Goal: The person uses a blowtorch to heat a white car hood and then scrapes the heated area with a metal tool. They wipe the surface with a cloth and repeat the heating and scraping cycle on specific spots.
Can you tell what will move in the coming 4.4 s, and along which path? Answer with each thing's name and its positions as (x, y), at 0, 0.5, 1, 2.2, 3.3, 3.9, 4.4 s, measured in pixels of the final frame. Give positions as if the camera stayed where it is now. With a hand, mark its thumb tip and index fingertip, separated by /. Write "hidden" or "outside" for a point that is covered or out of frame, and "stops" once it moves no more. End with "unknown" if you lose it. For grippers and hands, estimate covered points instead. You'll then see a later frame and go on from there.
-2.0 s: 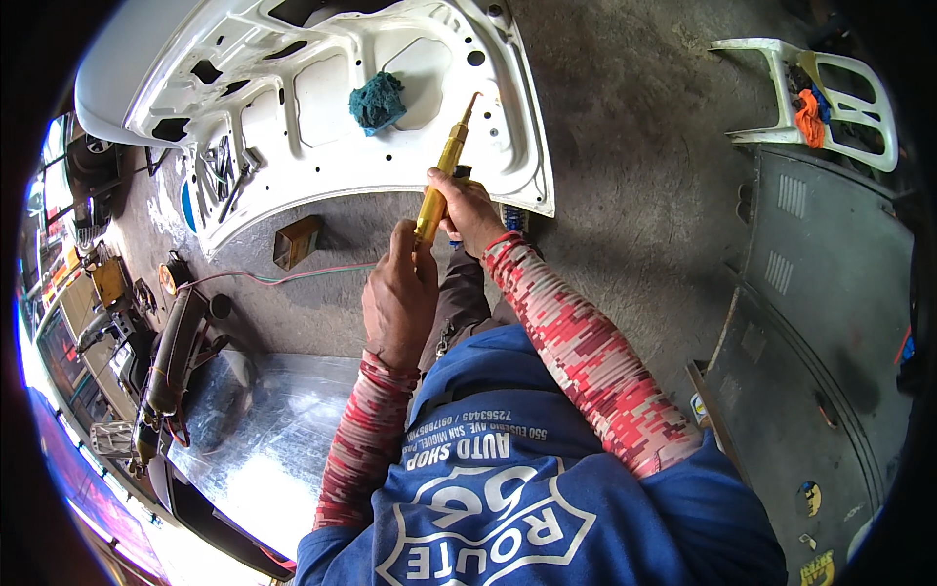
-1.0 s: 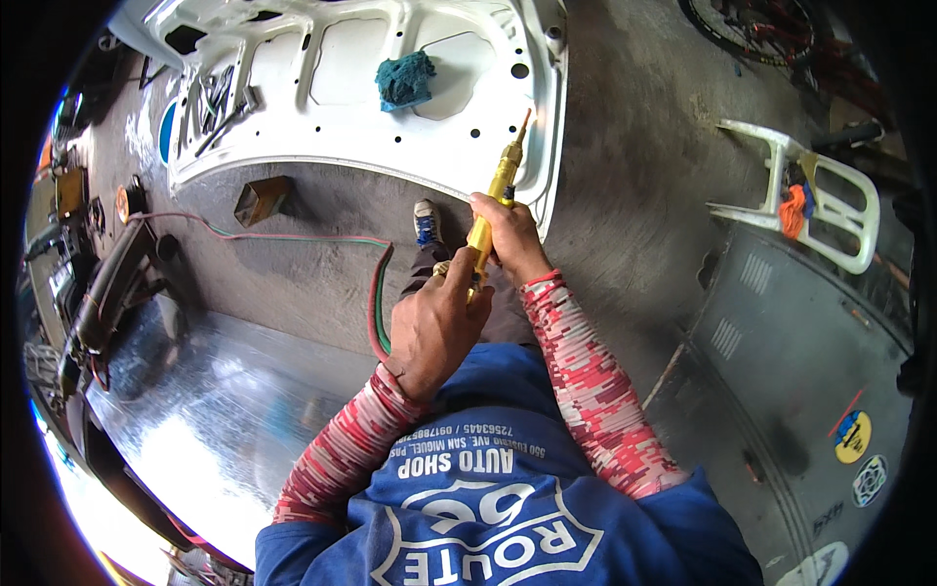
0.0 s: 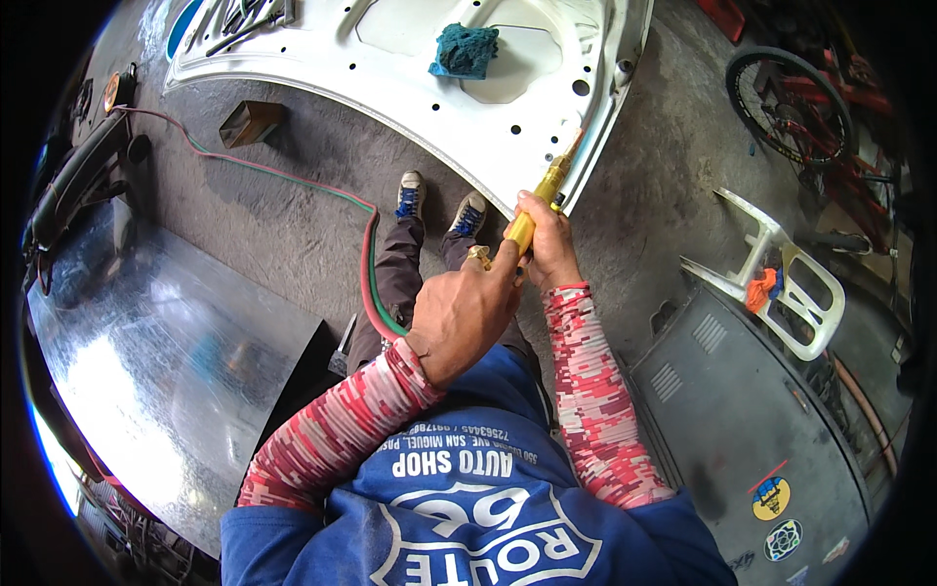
brass blowtorch with red and green hoses: (533, 209) (529, 209) (527, 207) (604, 254) (643, 273) (677, 240) (679, 236)
long-handled metal hammer: (252, 28) (252, 28) (252, 28) (252, 28) (488, 121) (597, 124) (593, 135)
yellow lighter: (558, 202) (554, 201) (553, 200) hidden (642, 299) (679, 264) (682, 256)
left hand: (512, 288)/(509, 246) (512, 286)/(506, 242) (505, 287)/(500, 244) (282, 93)/(282, 90) (455, 137)/(470, 112) (566, 127)/(589, 109) (576, 131)/(587, 115)
right hand: (526, 192)/(518, 210) (525, 190)/(516, 208) (522, 189)/(513, 207) (611, 223)/(594, 234) (614, 286)/(609, 288) (659, 258)/(652, 259) (662, 250)/(657, 248)

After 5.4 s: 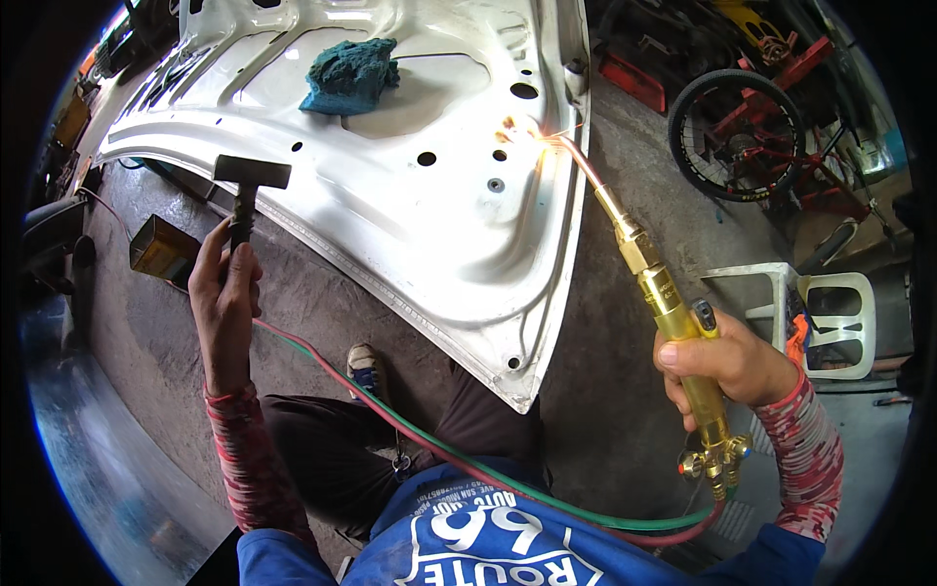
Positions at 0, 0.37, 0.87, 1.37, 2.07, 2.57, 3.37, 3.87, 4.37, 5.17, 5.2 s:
brass blowtorch with red and green hoses: (668, 305) (672, 285) (664, 274) (655, 266) (647, 263) (648, 264) (650, 264) (790, 306) (780, 317) (770, 320) (764, 318)
long-handled metal hammer: (243, 212) (233, 218) (224, 220) (219, 219) (215, 217) (212, 217) (210, 215) (452, 75) (475, 101) (386, 68) (371, 67)
yellow lighter: (706, 319) (715, 301) (708, 289) (701, 284) (697, 282) (699, 285) (704, 289) (808, 354) (794, 365) (787, 372) (782, 372)
left hand: (245, 244)/(239, 216) (240, 248)/(233, 222) (230, 248)/(222, 225) (225, 246)/(217, 223) (222, 245)/(213, 222) (219, 245)/(213, 224) (218, 244)/(209, 221) (431, 107)/(447, 64) (448, 116)/(469, 94) (372, 94)/(376, 66) (359, 95)/(363, 67)
right hand: (664, 352)/(681, 387) (672, 335)/(687, 370) (664, 328)/(680, 358) (655, 321)/(674, 355) (648, 322)/(672, 357) unknown

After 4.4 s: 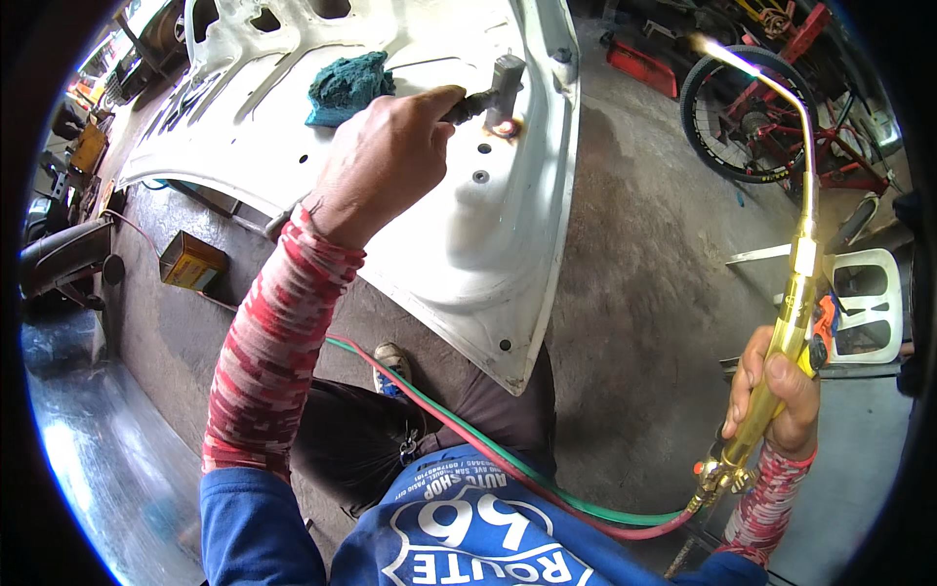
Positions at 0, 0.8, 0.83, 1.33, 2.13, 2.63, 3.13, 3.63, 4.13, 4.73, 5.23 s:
brass blowtorch with red and green hoses: (795, 305) (784, 309) (778, 307) (697, 275) (303, 235) (373, 244) (374, 243) (378, 230) (370, 229) (376, 230) (477, 197)
long-handled metal hammer: (464, 108) (379, 85) (365, 86) (354, 121) (354, 121) (354, 121) (354, 121) (354, 121) (354, 121) (354, 121) (372, 108)
yellow lighter: (811, 356) (803, 364) (798, 364) (743, 314) (362, 276) (443, 255) (442, 255) (442, 251) (436, 250) (439, 253) (547, 248)
left hand: (446, 124)/(464, 100) (372, 110)/(374, 81) (361, 111)/(362, 84) (387, 130)/(383, 104) (248, 540)/(199, 415) (289, 495)/(255, 378) (284, 492)/(255, 377) (277, 488)/(239, 368) (275, 493)/(231, 369) (272, 492)/(236, 370) (361, 503)/(310, 383)
right hand: (782, 347)/(759, 371) (761, 369)/(745, 378) (755, 372)/(739, 379) (678, 337)/(670, 364) (257, 264)/(271, 329) (387, 232)/(375, 289) (382, 231)/(369, 282) (386, 228)/(361, 275) (375, 230)/(357, 281) (380, 232)/(360, 280) (484, 187)/(408, 235)

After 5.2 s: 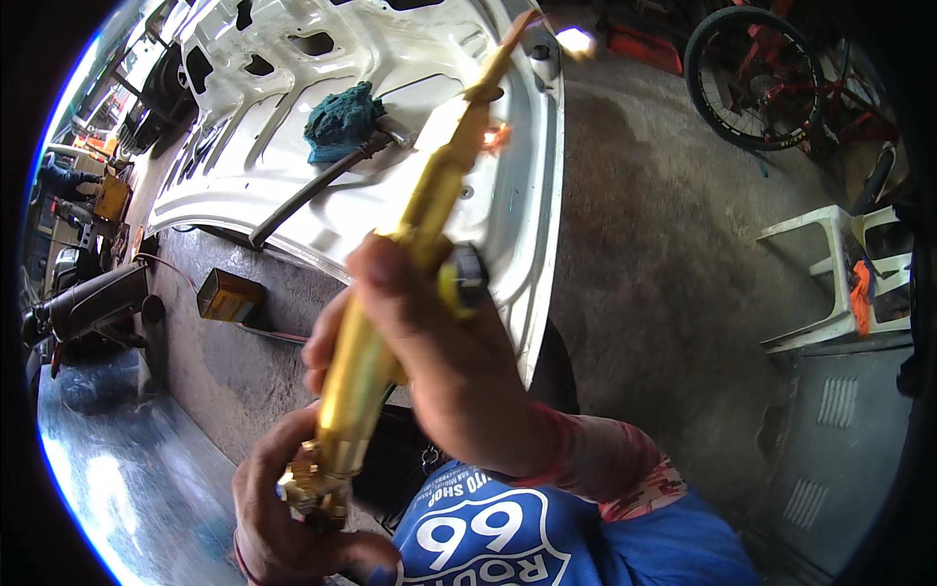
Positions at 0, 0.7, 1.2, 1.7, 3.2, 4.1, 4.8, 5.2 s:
brass blowtorch with red and green hoses: (410, 242) (753, 325) (724, 291) (649, 292) (292, 351) (286, 342) (280, 335) (281, 334)
long-handled metal hammer: (341, 162) (361, 142) (428, 126) (361, 144) (317, 218) stops
yellow lighter: (463, 281) (685, 305) (760, 315) (697, 320) (325, 398) (318, 379) (318, 366) (316, 365)
left hand: (344, 494)/(308, 400) (350, 159)/(344, 165) (406, 168)/(418, 127) (356, 157)/(350, 145) (230, 535)/(185, 471) (230, 521)/(172, 449) (213, 502)/(165, 438) (211, 505)/(164, 434)
right hand: (382, 247)/(353, 285) (788, 302)/(739, 301) (751, 283)/(697, 284) (678, 284)/(613, 287) (285, 346)/(252, 381) (285, 320)/(246, 354) (290, 305)/(248, 346) (294, 300)/(249, 346)

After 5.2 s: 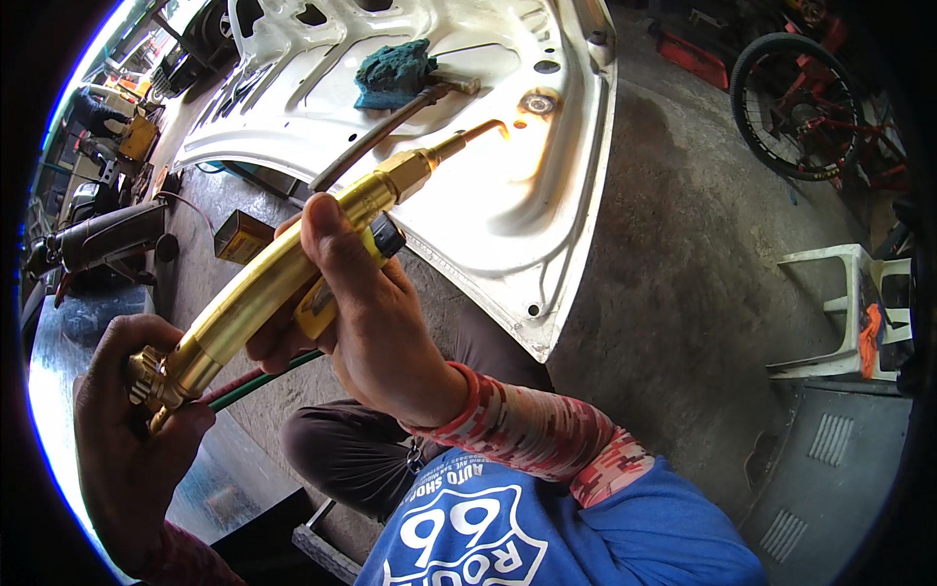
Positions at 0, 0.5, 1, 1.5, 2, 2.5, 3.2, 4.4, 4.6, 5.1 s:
brass blowtorch with red and green hoses: (315, 242) (314, 240) (316, 237) (281, 219) (321, 267) (320, 257) (722, 359) (725, 317) (712, 302) (676, 285)
long-handled metal hammer: (378, 133) (378, 133) (378, 133) (378, 133) (378, 133) (378, 133) (403, 109) (461, 162) (455, 150) (434, 138)
yellow lighter: (347, 277) (345, 277) (344, 276) (314, 264) (353, 299) (356, 288) hidden (765, 319) (752, 310) (721, 296)
left hand: (196, 423)/(161, 336) (195, 417)/(160, 330) (191, 417)/(156, 334) (195, 475)/(144, 389) (215, 480)/(166, 387) (218, 463)/(168, 372) (405, 120)/(392, 118) (430, 205)/(451, 154) (425, 196)/(435, 142) (408, 180)/(415, 141)
right hand: (340, 204)/(278, 250) (340, 205)/(281, 250) (333, 200)/(277, 254) (210, 239)/(219, 283) (293, 257)/(253, 312) (297, 245)/(258, 283) (784, 310)/(720, 316) (757, 293)/(707, 312) (739, 281)/(688, 300) (703, 270)/(645, 286)

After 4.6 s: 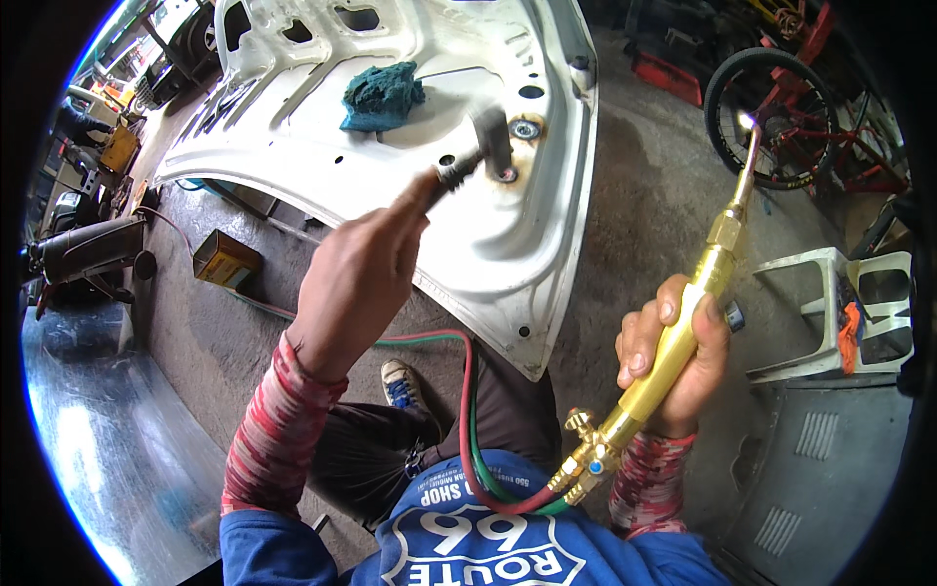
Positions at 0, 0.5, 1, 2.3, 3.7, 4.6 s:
brass blowtorch with red and green hoses: (694, 312) (660, 298) (502, 309) (327, 315) (327, 302) (310, 313)
long-handled metal hammer: (452, 174) (430, 162) (375, 156) (348, 177) stops
yellow lighter: (732, 316) (702, 306) (532, 345) (356, 341) (357, 327) (338, 341)
left hand: (416, 218)/(426, 165) (398, 202)/(405, 163) (345, 188)/(335, 168) (258, 468)/(211, 414) (246, 476)/(207, 422) (232, 479)/(193, 419)
right hand: (719, 291)/(671, 311) (684, 283)/(630, 301) (479, 313)/(443, 329) (304, 313)/(294, 356) (303, 300)/(294, 345) (282, 314)/(277, 352)

